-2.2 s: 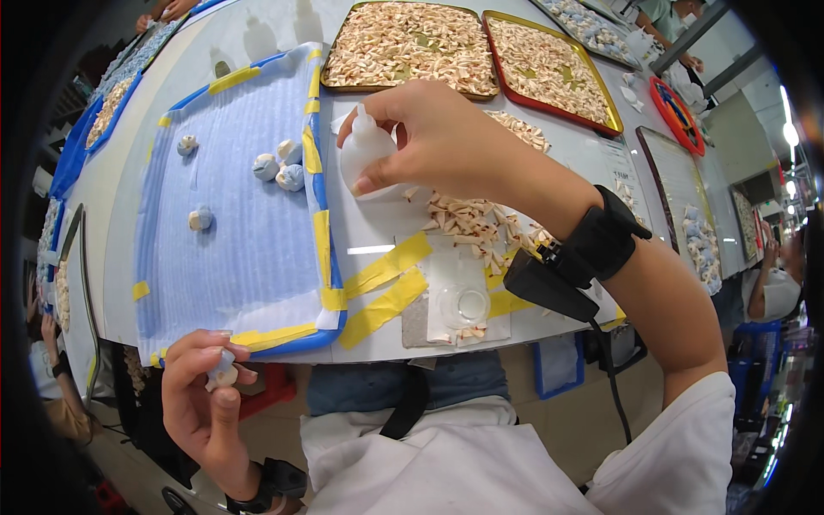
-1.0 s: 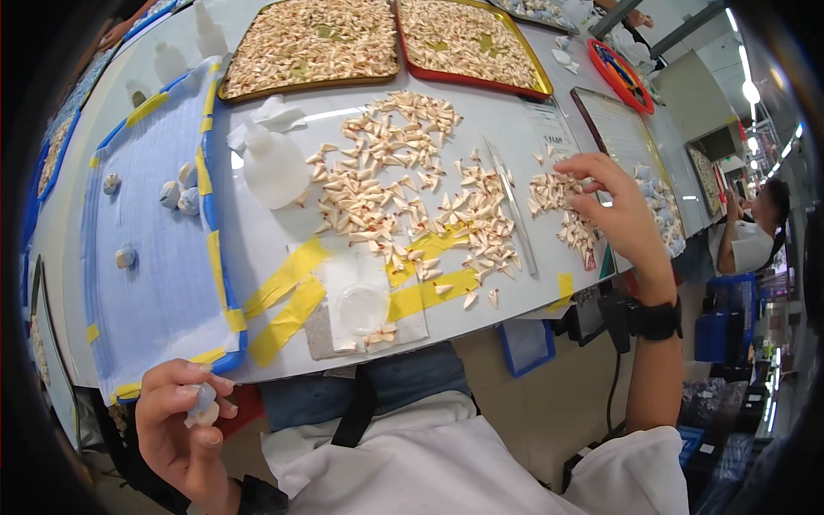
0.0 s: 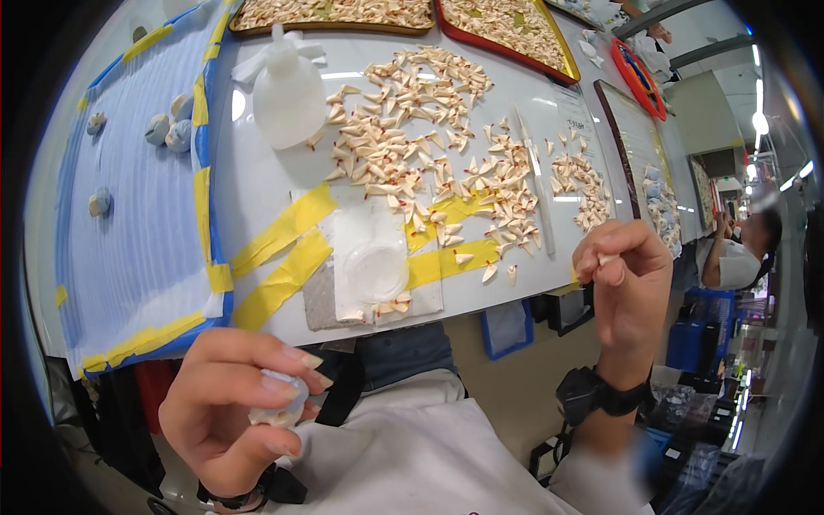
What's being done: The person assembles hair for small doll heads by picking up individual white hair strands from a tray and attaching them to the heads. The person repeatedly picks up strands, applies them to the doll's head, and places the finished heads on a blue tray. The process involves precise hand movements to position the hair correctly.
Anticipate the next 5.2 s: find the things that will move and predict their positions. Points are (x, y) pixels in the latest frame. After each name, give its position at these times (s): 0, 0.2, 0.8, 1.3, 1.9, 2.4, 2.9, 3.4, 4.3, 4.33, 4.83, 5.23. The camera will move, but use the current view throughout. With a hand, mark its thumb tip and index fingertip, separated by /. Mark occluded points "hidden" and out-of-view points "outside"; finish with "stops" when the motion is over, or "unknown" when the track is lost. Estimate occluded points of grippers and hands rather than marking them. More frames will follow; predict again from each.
blue-haired doll head: (281, 400) (297, 397) (289, 394) (313, 390) (325, 384) (367, 408) (289, 365) (291, 353) (302, 365) (302, 365) (306, 391) (305, 379)
cream red-tipped doll ear: (604, 259) (577, 263) (461, 263) (417, 268) (389, 425) (383, 413) (304, 380) (295, 370) hidden hidden hidden hidden
cream red-tipped doll ear: hidden hidden hidden hidden hidden hidden hidden (541, 181) (570, 263) (569, 263) (467, 244) (421, 264)
left hand: (305, 446)/(276, 383) (323, 434)/(291, 364) (322, 451)/(300, 369) (337, 444)/(307, 366) (359, 442)/(314, 349) (383, 440)/(354, 382) (339, 414)/(280, 335) (338, 415)/(273, 321) (350, 425)/(288, 364) (352, 427)/(292, 368) (348, 443)/(288, 361) (336, 435)/(291, 344)
right hand: (603, 270)/(605, 241) (572, 274)/(583, 251) (461, 264)/(483, 241) (442, 257)/(446, 239) (388, 404)/(416, 386) (393, 383)/(392, 402) (547, 221)/(539, 189) (553, 185)/(555, 173) (573, 270)/(594, 252) (568, 271)/(590, 253) (462, 262)/(486, 236) (441, 276)/(444, 262)

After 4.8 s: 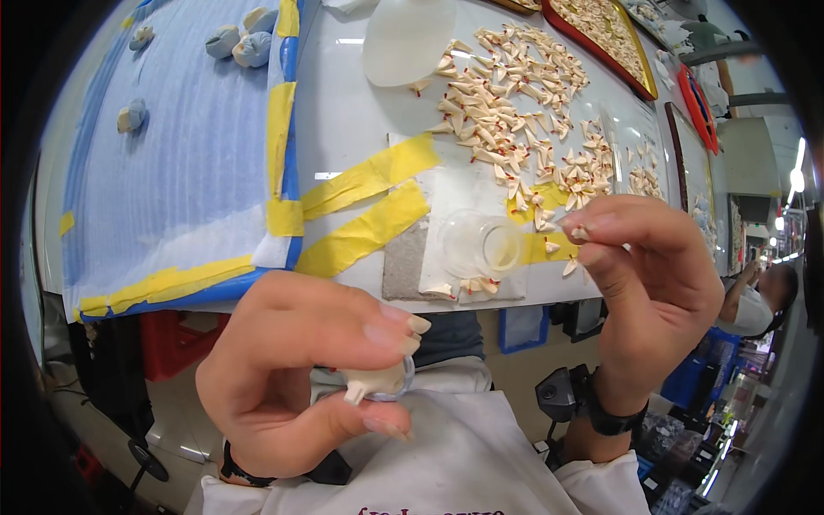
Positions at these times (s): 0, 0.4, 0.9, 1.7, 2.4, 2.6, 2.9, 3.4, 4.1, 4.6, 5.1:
blue-haired doll head: (380, 379) (383, 365) (428, 359) (504, 396) (704, 251) hidden hidden hidden hidden hidden hidden
blue-haired doll head: (223, 42) (223, 42) (223, 42) (223, 42) (223, 42) (213, 33) (159, 69) (282, 407) (401, 383) (388, 367) (383, 361)
cream red-tipped doll ear: (579, 233) (522, 244) (537, 329) (533, 393) hidden hidden hidden hidden hidden hidden hidden
cream red-tipped doll ear: hidden hidden hidden hidden hidden hidden hidden (632, 185) (683, 261) (631, 314) (584, 247)
left hand: (418, 442)/(365, 341) (411, 434)/(372, 319) (469, 431)/(409, 292) (504, 410)/(536, 366) (118, 59)/(148, 18) (197, 76)/(223, 31) (145, 122)/(154, 77) (345, 469)/(255, 407) (393, 421)/(409, 370) (446, 434)/(379, 328) (418, 396)/(395, 324)
right hand: (570, 250)/(603, 229) (536, 261)/(554, 247) (527, 345)/(565, 324) (499, 468)/(567, 326) (705, 263)/(711, 241) (703, 253)/(708, 229) (685, 213)/(685, 189) (652, 185)/(653, 174) (692, 261)/(686, 242) (624, 331)/(639, 301) (591, 247)/(605, 226)

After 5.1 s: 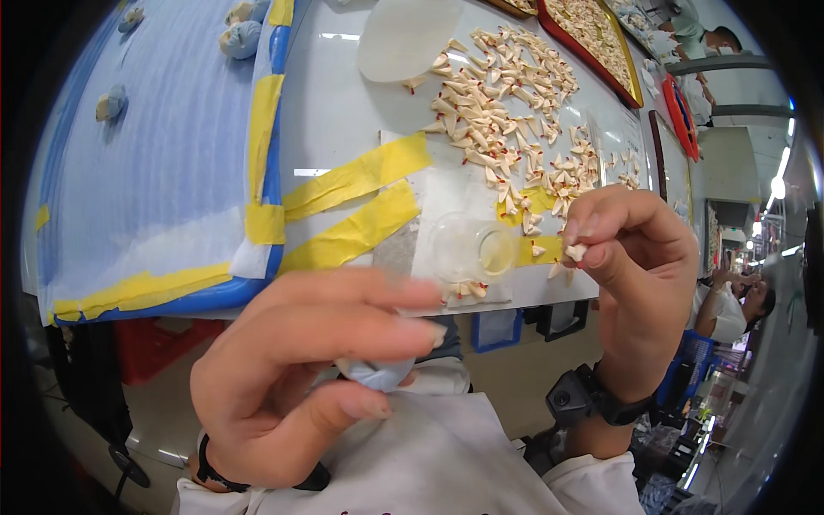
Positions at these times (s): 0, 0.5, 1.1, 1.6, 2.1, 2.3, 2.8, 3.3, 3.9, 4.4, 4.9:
blue-haired doll head: (377, 368) (409, 374) (451, 405) (418, 387) (392, 377) (381, 381) (392, 396) (401, 388) (424, 380) (416, 383) (634, 299)
cream red-tipped doll ear: (575, 252) (507, 254) (471, 419) (442, 396) (410, 391) (398, 396) (383, 392) (368, 388) (375, 387) (381, 386) hidden
cream red-tipped doll ear: hidden hidden hidden hidden (566, 201) (617, 190) (589, 241) (513, 259) (452, 392) (434, 388) hidden
left hand: (417, 404)/(391, 330) (422, 427)/(411, 347) (454, 435)/(441, 382) (455, 434)/(424, 343) (429, 424)/(394, 337) (418, 426)/(378, 344) (425, 456)/(398, 410) (437, 459)/(402, 370) (477, 454)/(404, 321) (443, 469)/(389, 343) (451, 416)/(410, 360)
right hand: (583, 253)/(595, 233) (538, 246)/(546, 223) (485, 381)/(511, 407) (617, 270)/(634, 244) (593, 208)/(590, 192) (633, 197)/(637, 188) (591, 255)/(615, 239) (530, 269)/(546, 259) (458, 392)/(483, 390) (459, 386)/(473, 389) (632, 311)/(640, 261)

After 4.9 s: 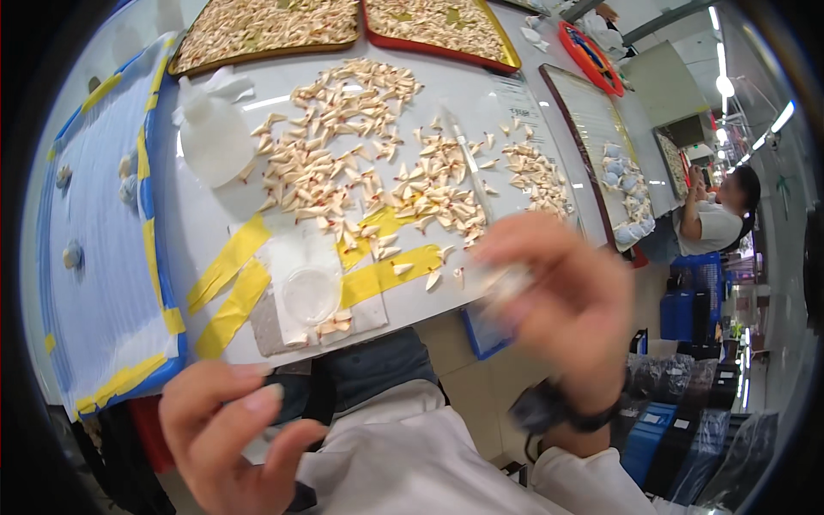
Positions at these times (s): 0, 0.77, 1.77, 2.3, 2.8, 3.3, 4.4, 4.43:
blue-haired doll head: (505, 286) (642, 218) hidden hidden hidden hidden hidden hidden
blue-haired doll head: (73, 255) (73, 255) (45, 319) (265, 421) (252, 403) (262, 393) (333, 419) (335, 415)
cream red-tipped doll ear: hidden hidden (535, 181) (578, 151) (392, 259) (325, 291) (346, 428) (345, 431)
left hand: (327, 436)/(249, 394) (53, 278)/(39, 232) (56, 322)/(52, 303) (268, 460)/(259, 417) (281, 449)/(248, 387) (297, 447)/(252, 366) (375, 436)/(311, 397) (369, 439)/(301, 395)
right hand: (506, 299)/(493, 244) (643, 220)/(644, 198) (548, 192)/(547, 176) (589, 158)/(584, 149) (414, 259)/(407, 235) (356, 276)/(336, 263) (373, 378)/(371, 390) (394, 338)/(393, 336)

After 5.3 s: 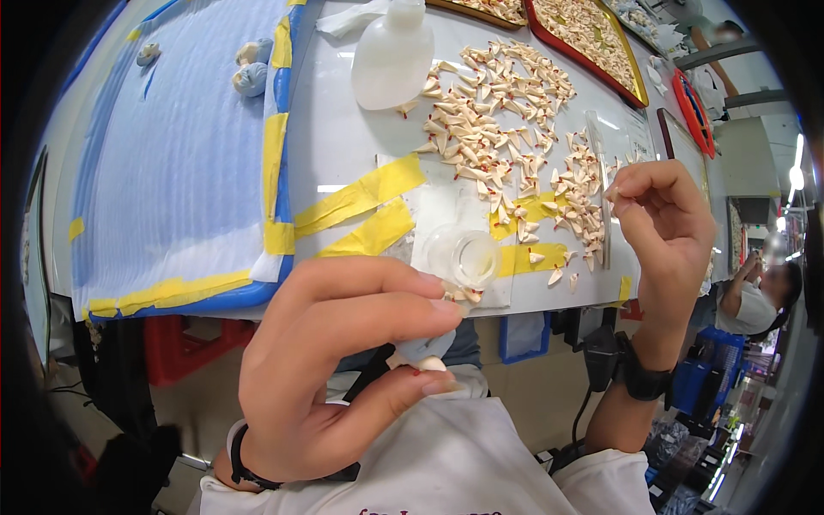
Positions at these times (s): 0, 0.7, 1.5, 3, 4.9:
blue-haired doll head: (425, 342) (411, 349) (394, 375) (418, 371) hidden
blue-haired doll head: (250, 80) (250, 80) (250, 80) (250, 80) (210, 120)
cream red-tipped doll ear: (433, 366) (395, 357) (358, 374) (385, 375) hidden
cream red-tipped doll ear: (612, 194) (631, 249) (610, 232) (448, 369) hidden
left hand: (430, 379)/(420, 311) (459, 415)/(406, 294) (419, 430)/(381, 351) (442, 447)/(399, 327) (174, 162)/(190, 111)
right hand: (627, 200)/(628, 187) (638, 250)/(642, 226) (601, 242)/(619, 217) (455, 366)/(479, 371) (636, 209)/(638, 198)

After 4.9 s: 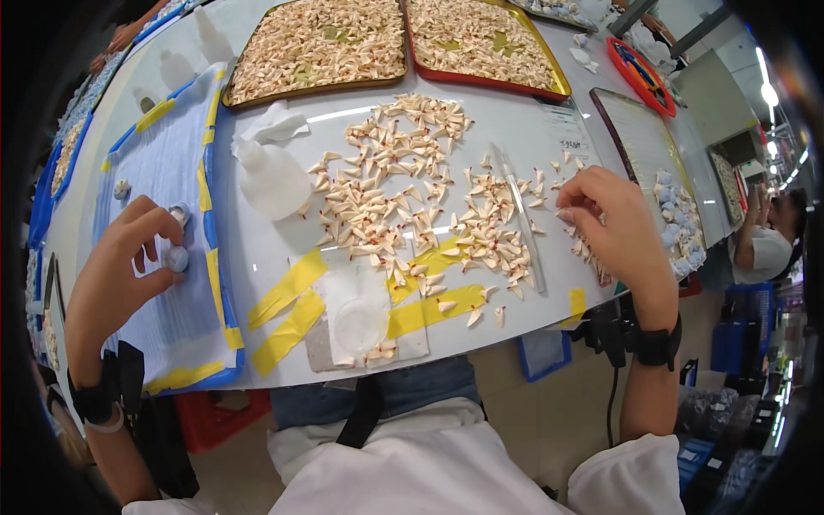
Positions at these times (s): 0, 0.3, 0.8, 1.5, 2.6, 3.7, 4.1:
blue-haired doll head: (175, 259) (100, 304) (301, 450) (337, 416) (311, 422) (288, 403) (292, 404)
cream red-tipped doll ear: (561, 212) (573, 190) (622, 232) (375, 326) (323, 424) (284, 411) (289, 413)
left hand: (165, 282)/(164, 245) (107, 315)/(96, 283) (307, 487)/(301, 439) (351, 457)/(311, 397) (353, 461)/(293, 400) (319, 448)/(268, 372) (320, 441)/(276, 382)
right hand: (575, 214)/(575, 202) (588, 198)/(581, 187) (631, 233)/(631, 217) (404, 311)/(382, 299) (479, 300)/(501, 269) (522, 203)/(508, 190) (510, 193)/(498, 186)

